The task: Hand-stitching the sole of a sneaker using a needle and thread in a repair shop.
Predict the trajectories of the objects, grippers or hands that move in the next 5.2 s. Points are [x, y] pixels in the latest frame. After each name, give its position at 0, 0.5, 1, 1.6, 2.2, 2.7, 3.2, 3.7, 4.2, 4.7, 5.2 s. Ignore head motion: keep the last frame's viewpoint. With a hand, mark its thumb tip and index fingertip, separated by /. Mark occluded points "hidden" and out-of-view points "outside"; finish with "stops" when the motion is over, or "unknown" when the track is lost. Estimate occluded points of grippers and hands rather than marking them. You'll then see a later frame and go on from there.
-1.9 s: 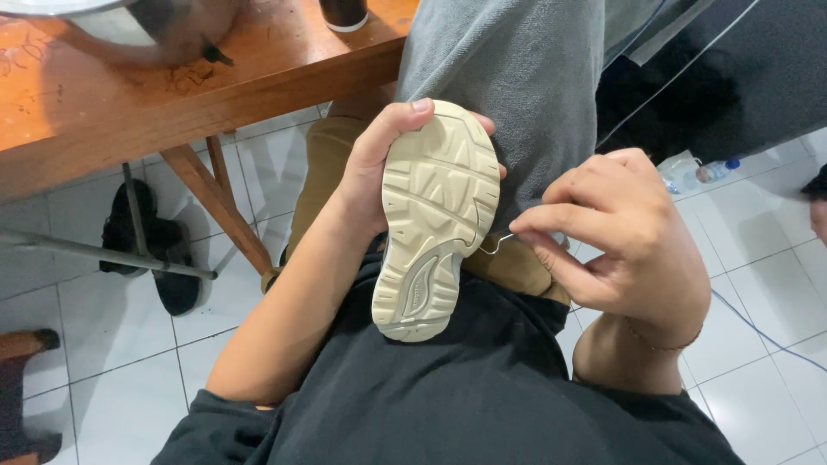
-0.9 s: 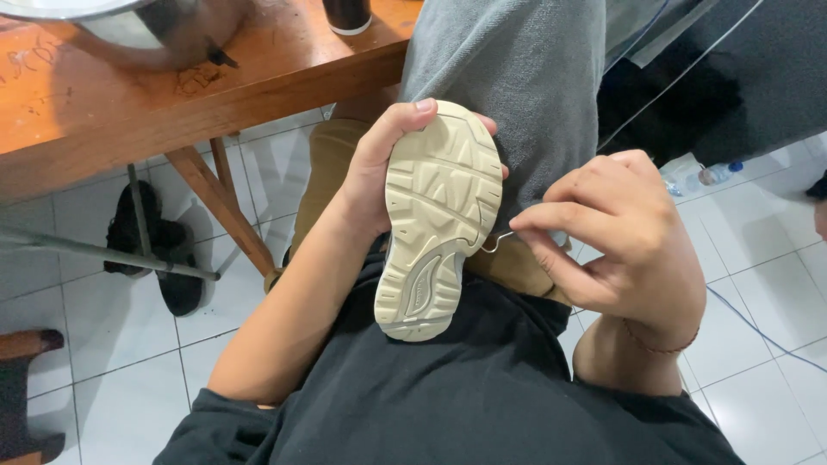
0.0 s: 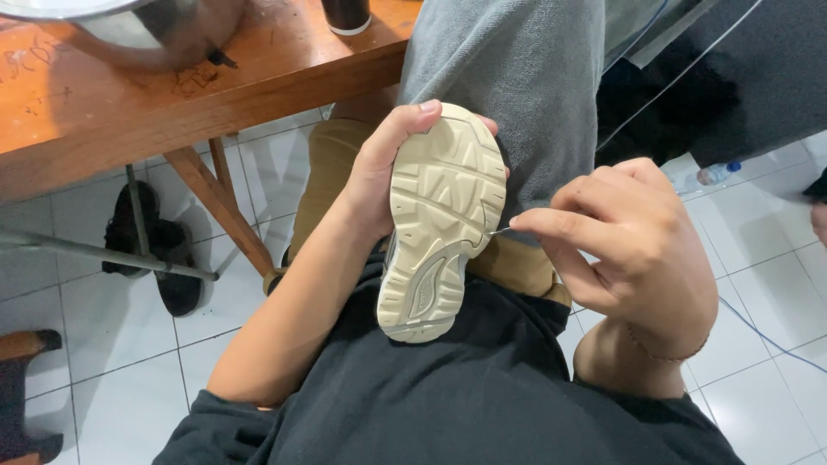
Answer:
thin hooked metal pick: [550, 225] [553, 219] [569, 207] [574, 214] [581, 221] [595, 216] [580, 218] [571, 238] [588, 218] [578, 202] [576, 201]
right hand: [541, 217]/[518, 226] [549, 214]/[521, 224] [558, 200]/[524, 210] [559, 208]/[524, 216] [565, 212]/[536, 220] [572, 208]/[556, 217] [554, 211]/[531, 215] [548, 235]/[528, 237] [563, 211]/[546, 219] [549, 196]/[537, 199] [548, 193]/[534, 199]

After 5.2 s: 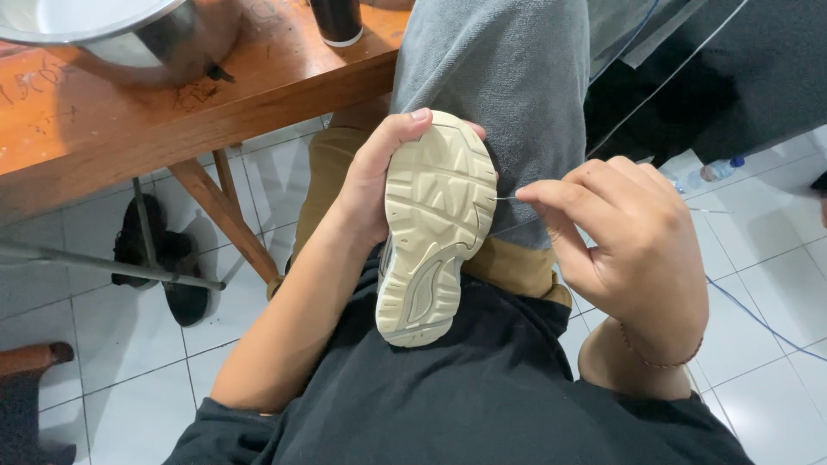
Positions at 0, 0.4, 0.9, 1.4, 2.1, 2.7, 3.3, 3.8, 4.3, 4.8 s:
small beige-soled sneaker: [434, 227] [436, 229] [436, 229] [436, 228] [434, 225] [424, 217] [407, 219] [433, 236] [437, 241] [412, 227]
thin hooked metal pick: [569, 201] [575, 205] [579, 211] [576, 185] [586, 187] [538, 223] [567, 217] [506, 229] [510, 218] [553, 212]
left hand: [425, 112]/[482, 136] [427, 114]/[483, 136] [427, 115]/[483, 137] [427, 113]/[483, 136] [428, 107]/[483, 132] [387, 92]/[429, 128] [347, 93]/[407, 118] [387, 115]/[432, 149] [393, 122]/[433, 152] [355, 121]/[424, 120]
right hand: [541, 194]/[527, 200] [547, 197]/[534, 203] [553, 201]/[539, 207] [549, 177]/[535, 180] [561, 180]/[543, 184] [515, 216]/[511, 221] [528, 215]/[507, 233] [474, 229]/[455, 244] [489, 216]/[472, 230] [512, 214]/[505, 228]

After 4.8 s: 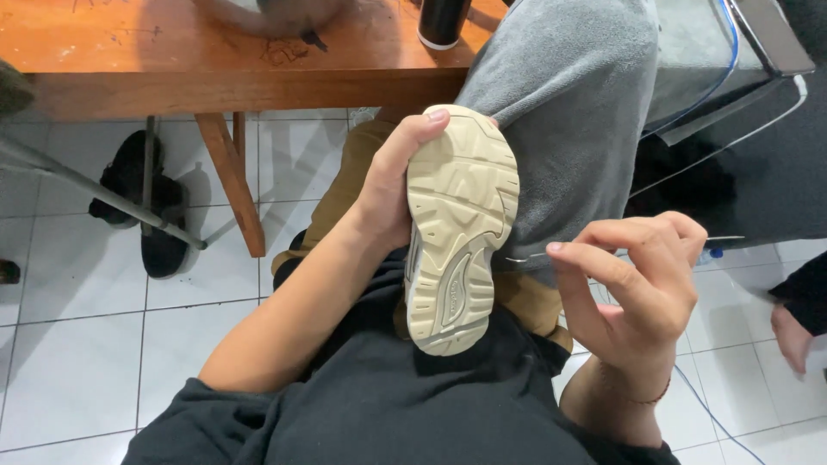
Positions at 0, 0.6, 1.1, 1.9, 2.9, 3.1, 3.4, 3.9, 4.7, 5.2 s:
thin hooked metal pick: [605, 248] [556, 252] [550, 250] [551, 246] [550, 244] [558, 245] [561, 257] [554, 248] [550, 276] [539, 264]
left hand: [441, 112]/[497, 131] [443, 118]/[497, 136] [446, 121]/[499, 140] [443, 120]/[489, 141] [442, 119]/[490, 143] [445, 120]/[484, 153] [447, 123]/[482, 159] [445, 124]/[482, 156] [439, 122]/[487, 143] [438, 123]/[485, 141]
right hand: [562, 240]/[554, 252] [522, 257]/[512, 259] [518, 249]/[505, 254] [536, 240]/[507, 252] [525, 233]/[503, 252] [538, 237]/[509, 249] [514, 259]/[509, 261] [539, 243]/[511, 255] [512, 273]/[507, 286] [508, 262]/[499, 277]

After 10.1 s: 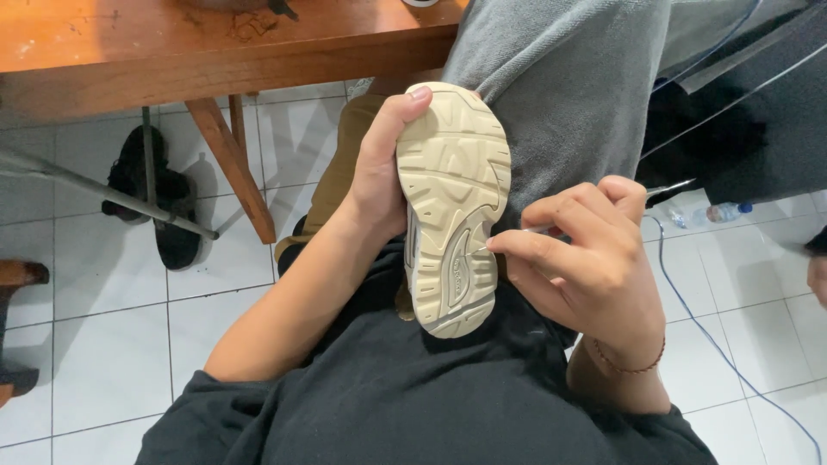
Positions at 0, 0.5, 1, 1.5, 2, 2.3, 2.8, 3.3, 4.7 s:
thin hooked metal pick: [540, 229] [539, 229] [549, 228] [545, 232] [543, 254] [545, 254] [524, 270] [512, 271] [514, 271]
right hand: [502, 230]/[495, 246] [500, 228]/[495, 245] [517, 225]/[503, 242] [511, 233]/[500, 250] [518, 249]/[510, 268] [519, 249]/[510, 268] [498, 278]/[491, 292] [492, 276]/[480, 288] [488, 277]/[484, 290]

